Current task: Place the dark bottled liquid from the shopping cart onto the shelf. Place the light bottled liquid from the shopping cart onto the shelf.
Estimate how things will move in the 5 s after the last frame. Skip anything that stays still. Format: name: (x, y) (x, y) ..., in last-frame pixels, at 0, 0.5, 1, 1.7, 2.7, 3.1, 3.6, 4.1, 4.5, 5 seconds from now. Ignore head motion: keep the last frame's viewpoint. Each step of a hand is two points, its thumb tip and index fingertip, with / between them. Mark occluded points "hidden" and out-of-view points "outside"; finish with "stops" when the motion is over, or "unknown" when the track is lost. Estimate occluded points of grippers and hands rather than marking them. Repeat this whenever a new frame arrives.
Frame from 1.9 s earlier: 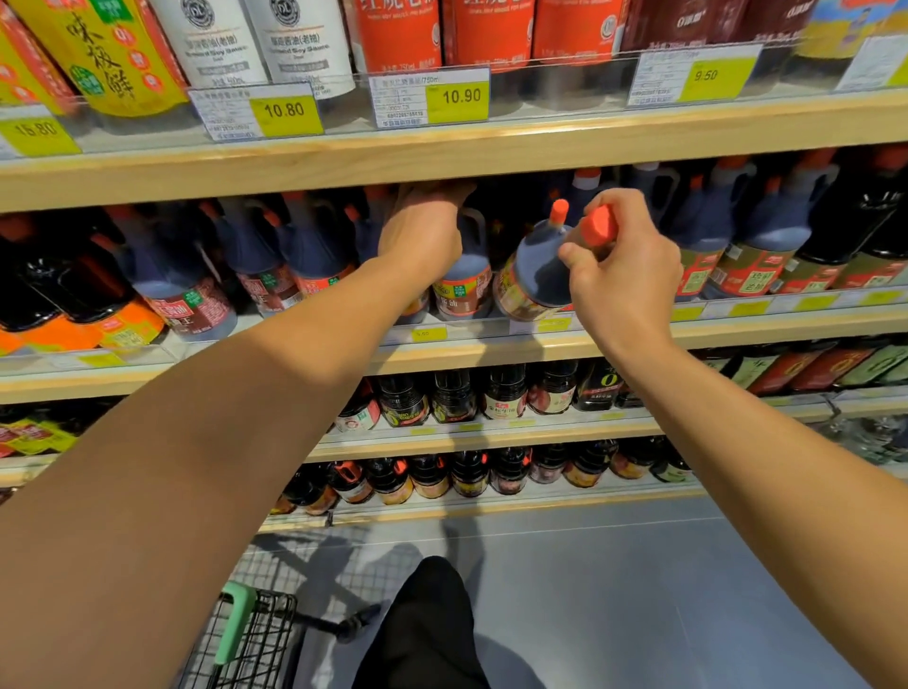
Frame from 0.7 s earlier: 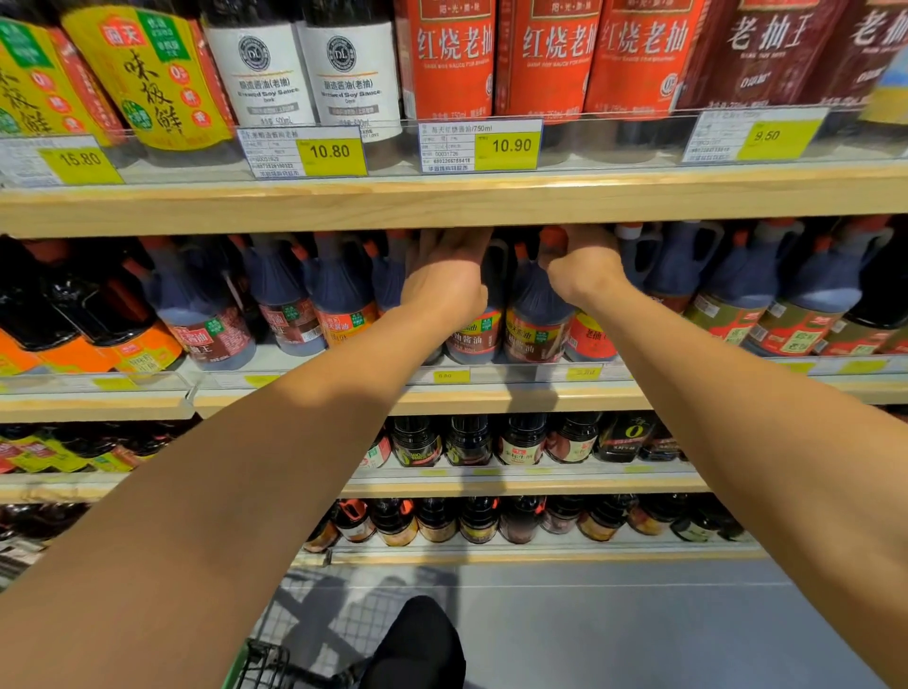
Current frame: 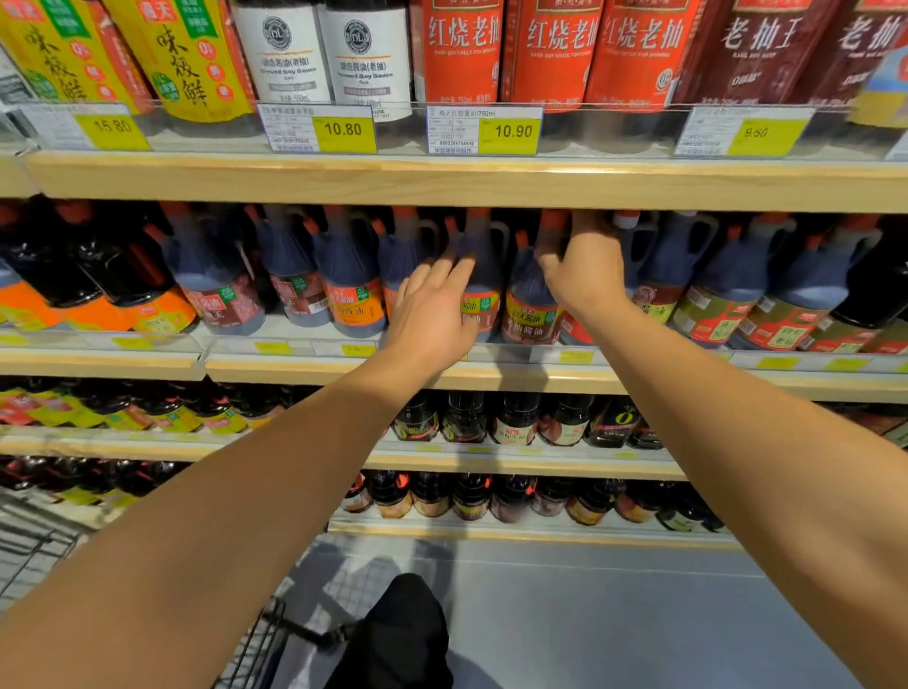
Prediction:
black wire shopping cart with green corners: (57, 568) (57, 568) (57, 568) (57, 568) (125, 673) outside outside outside outside outside
left hand: (471, 317)/(465, 255) (415, 515)/(376, 439) outside outside outside outside outside outside outside outside
right hand: (549, 246)/(570, 240) (484, 506)/(489, 422) outside/(166, 666) outside outside outside outside outside outside outside

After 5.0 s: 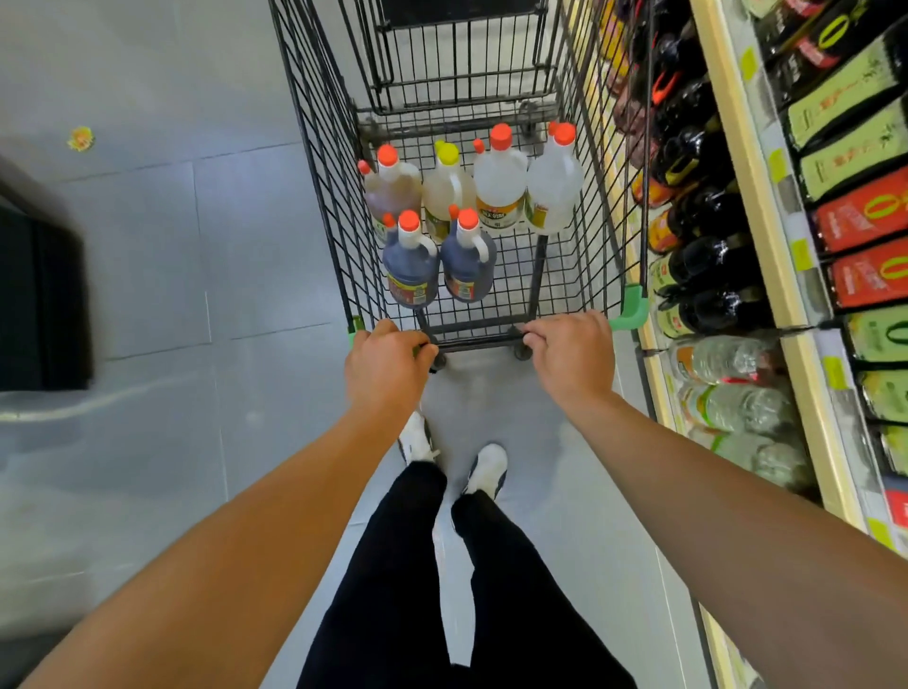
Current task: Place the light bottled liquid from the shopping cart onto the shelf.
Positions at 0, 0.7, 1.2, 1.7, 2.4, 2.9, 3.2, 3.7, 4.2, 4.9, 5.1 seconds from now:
black wire shopping cart with green corners: (468, 178) (496, 350) (509, 361) (591, 200) stops
amber rice vinegar jug with red cap: (392, 188) (392, 188) (392, 188) (392, 188) (408, 321) (404, 318) (440, 339) (781, 624) outside outside outside
pale vinegar jug with yellow cap: (447, 185) (447, 185) (447, 185) (447, 185) (451, 318) (475, 311) (596, 352) outside outside outside outside
left hand: (425, 342)/(426, 346) (458, 524)/(457, 521) (463, 541)/(456, 528) (406, 377)/(402, 338) (409, 313)/(416, 297) (386, 303)/(401, 279) (401, 316)/(431, 274) outside outside unknown
right hand: (528, 331)/(527, 334) (570, 505)/(563, 505) (572, 518)/(566, 500) (508, 379)/(513, 346) (456, 317)/(462, 297) (494, 307)/(501, 277) (671, 366)/(700, 319) outside unknown

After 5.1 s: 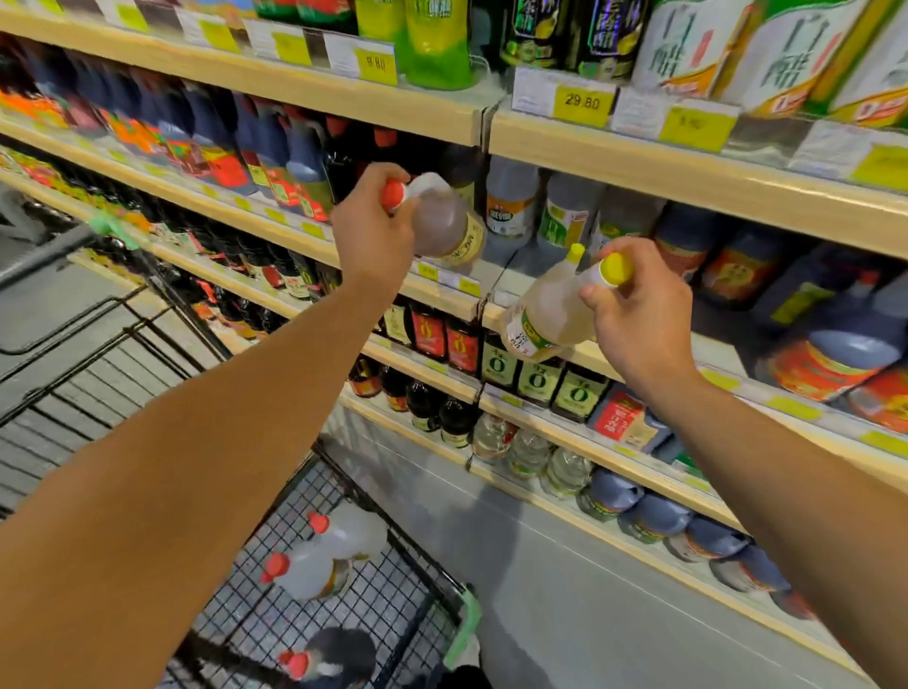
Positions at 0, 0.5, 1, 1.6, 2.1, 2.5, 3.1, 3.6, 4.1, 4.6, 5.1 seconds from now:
amber rice vinegar jug with red cap: (443, 223) (443, 224) (453, 213) stops
pale vinegar jug with yellow cap: (553, 308) (524, 297) (507, 287) (500, 249) (504, 234) (507, 229) stops
clear vinegar jug with red cap and orange label: (308, 571) (308, 571) (308, 571) (308, 571) (308, 571) (308, 571) (308, 571) (308, 571) (308, 571) (315, 560) (278, 573)
clear vinegar jug with red cap and green label: (350, 533) (350, 533) (350, 533) (350, 533) (350, 533) (350, 533) (350, 533) (350, 533) (350, 533) (342, 528) (332, 528)
left hand: (407, 201)/(406, 182) (424, 188)/(429, 171) (440, 206)/(429, 173) (439, 269)/(425, 220) (438, 284)/(425, 236) (443, 289)/(427, 245) (438, 382)/(405, 338) (314, 648)/(256, 614) (255, 649)/(211, 622) (293, 568)/(285, 535) (256, 585)/(244, 566)
right hand: (584, 282)/(596, 257) (549, 276)/(557, 252) (524, 265)/(533, 241) (515, 241)/(523, 209) (507, 197)/(518, 190) (509, 200)/(519, 201) (488, 368)/(499, 317) (353, 588)/(331, 525) (308, 566)/(297, 522) (317, 535)/(309, 508) (317, 530)/(313, 507)

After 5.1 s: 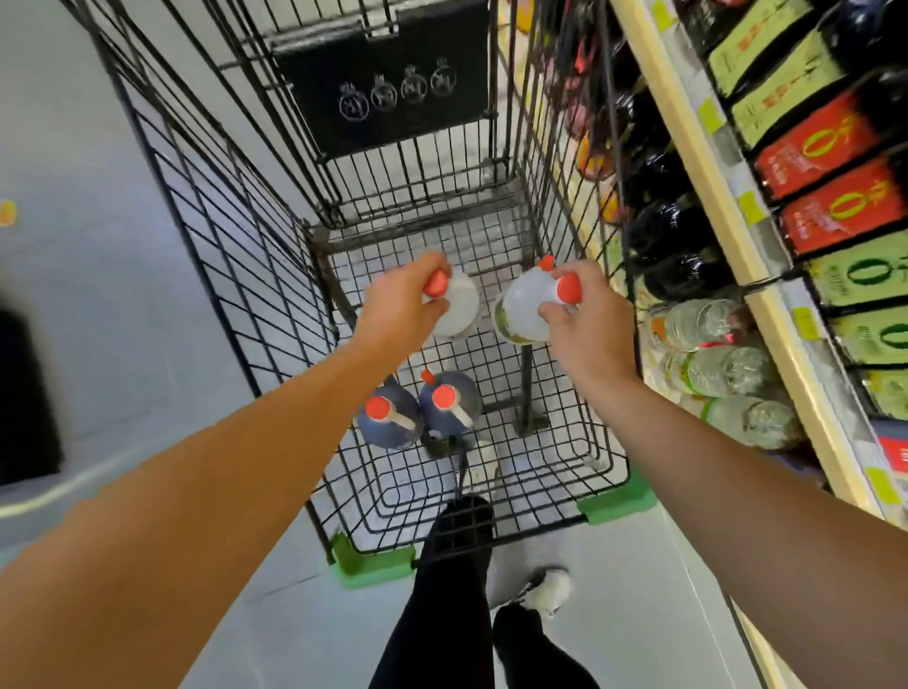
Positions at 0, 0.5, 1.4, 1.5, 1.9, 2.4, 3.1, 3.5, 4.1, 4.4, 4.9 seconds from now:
clear vinegar jug with red cap and orange label: (453, 304) (536, 424) outside outside outside outside outside outside outside stops
clear vinegar jug with red cap and green label: (531, 305) (775, 456) outside outside outside outside outside outside outside outside outside
left hand: (445, 305)/(445, 278) (544, 437)/(568, 386) unknown
right hand: (543, 303)/(555, 274) outside unknown

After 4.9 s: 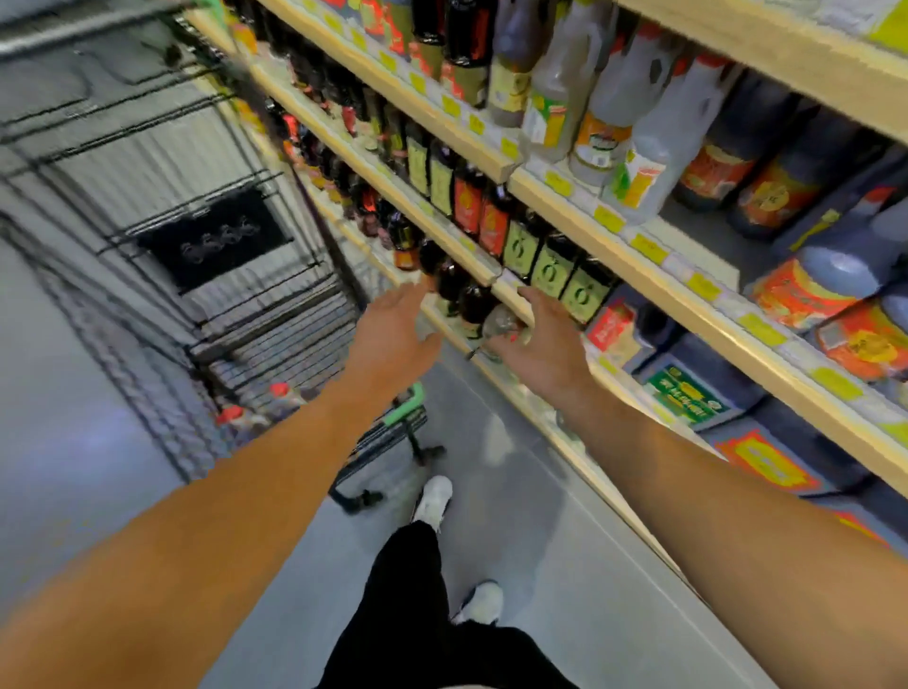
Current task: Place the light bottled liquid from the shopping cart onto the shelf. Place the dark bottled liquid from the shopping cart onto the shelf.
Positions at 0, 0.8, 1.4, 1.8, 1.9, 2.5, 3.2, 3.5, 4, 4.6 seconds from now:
dark vinegar jug with red and yellow label: (244, 423) (244, 423) (267, 425) (249, 396) (250, 386) (442, 372) (717, 214) (722, 193) (714, 187) (723, 181)
dark vinegar jug with dark red label: (291, 399) (291, 399) (305, 410) (310, 366) (327, 350) (587, 389) (758, 331) (776, 280) (793, 204) (770, 219)
left hand: (432, 337)/(416, 285) (241, 427)/(221, 390) (249, 419)/(257, 404) (230, 392)/(238, 375) (230, 380)/(235, 361) (433, 325)/(432, 302) (715, 181)/(740, 160) (733, 162)/(765, 144) (741, 137)/(734, 123) (744, 135)/(730, 134)
right hand: (483, 333)/(513, 284) (291, 395)/(298, 356) (288, 397)/(287, 381) (308, 352)/(310, 335) (323, 338)/(324, 320) (625, 376)/(645, 354) (816, 310)/(847, 298) (837, 261)/(872, 253) (831, 198)/(869, 176) (826, 182)/(845, 187)

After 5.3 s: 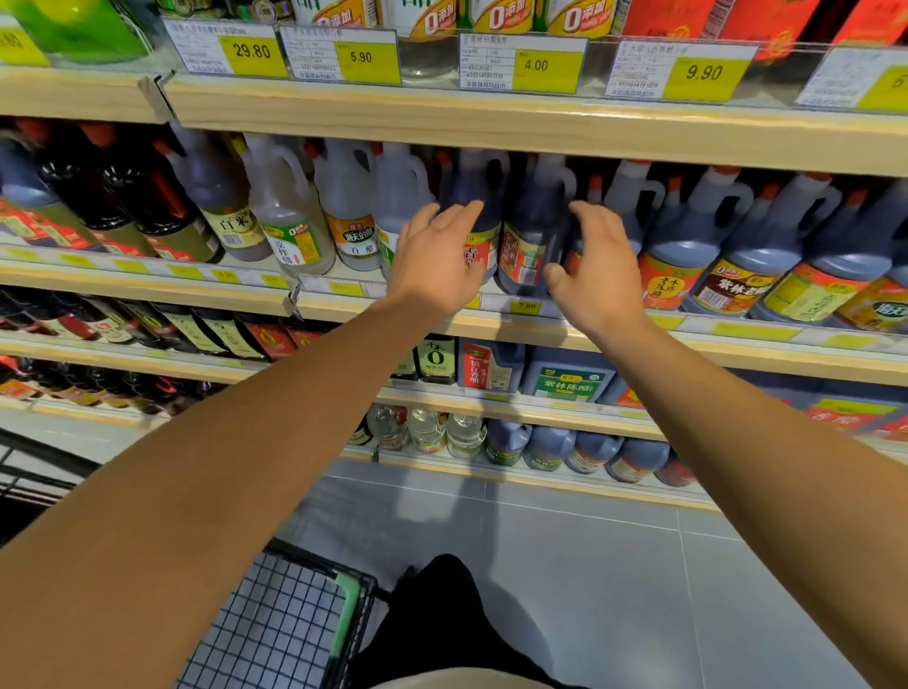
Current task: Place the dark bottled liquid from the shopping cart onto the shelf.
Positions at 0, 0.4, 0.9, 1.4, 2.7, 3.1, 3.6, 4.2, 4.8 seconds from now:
dark vinegar jug with red and yellow label: (474, 220) (474, 220) (474, 220) (477, 221) (470, 219) (470, 222) (452, 239) stops
dark vinegar jug with dark red label: (535, 232) (535, 232) (535, 232) (535, 225) (540, 217) (547, 214) (565, 178) stops
left hand: (475, 255)/(471, 202) (469, 274)/(451, 223) (471, 245)/(450, 195) (470, 193)/(460, 196) (464, 192)/(446, 183) (461, 177)/(448, 156) (384, 221)/(369, 179) (313, 183)/(294, 157) (348, 130)/(325, 110)
right hand: (552, 265)/(572, 208) (563, 266)/(581, 213) (555, 233)/(577, 189) (560, 188)/(573, 190) (548, 177)/(568, 164) (551, 158)/(561, 156) (468, 237)/(472, 195) (372, 168)/(401, 176) (402, 159)/(411, 149)

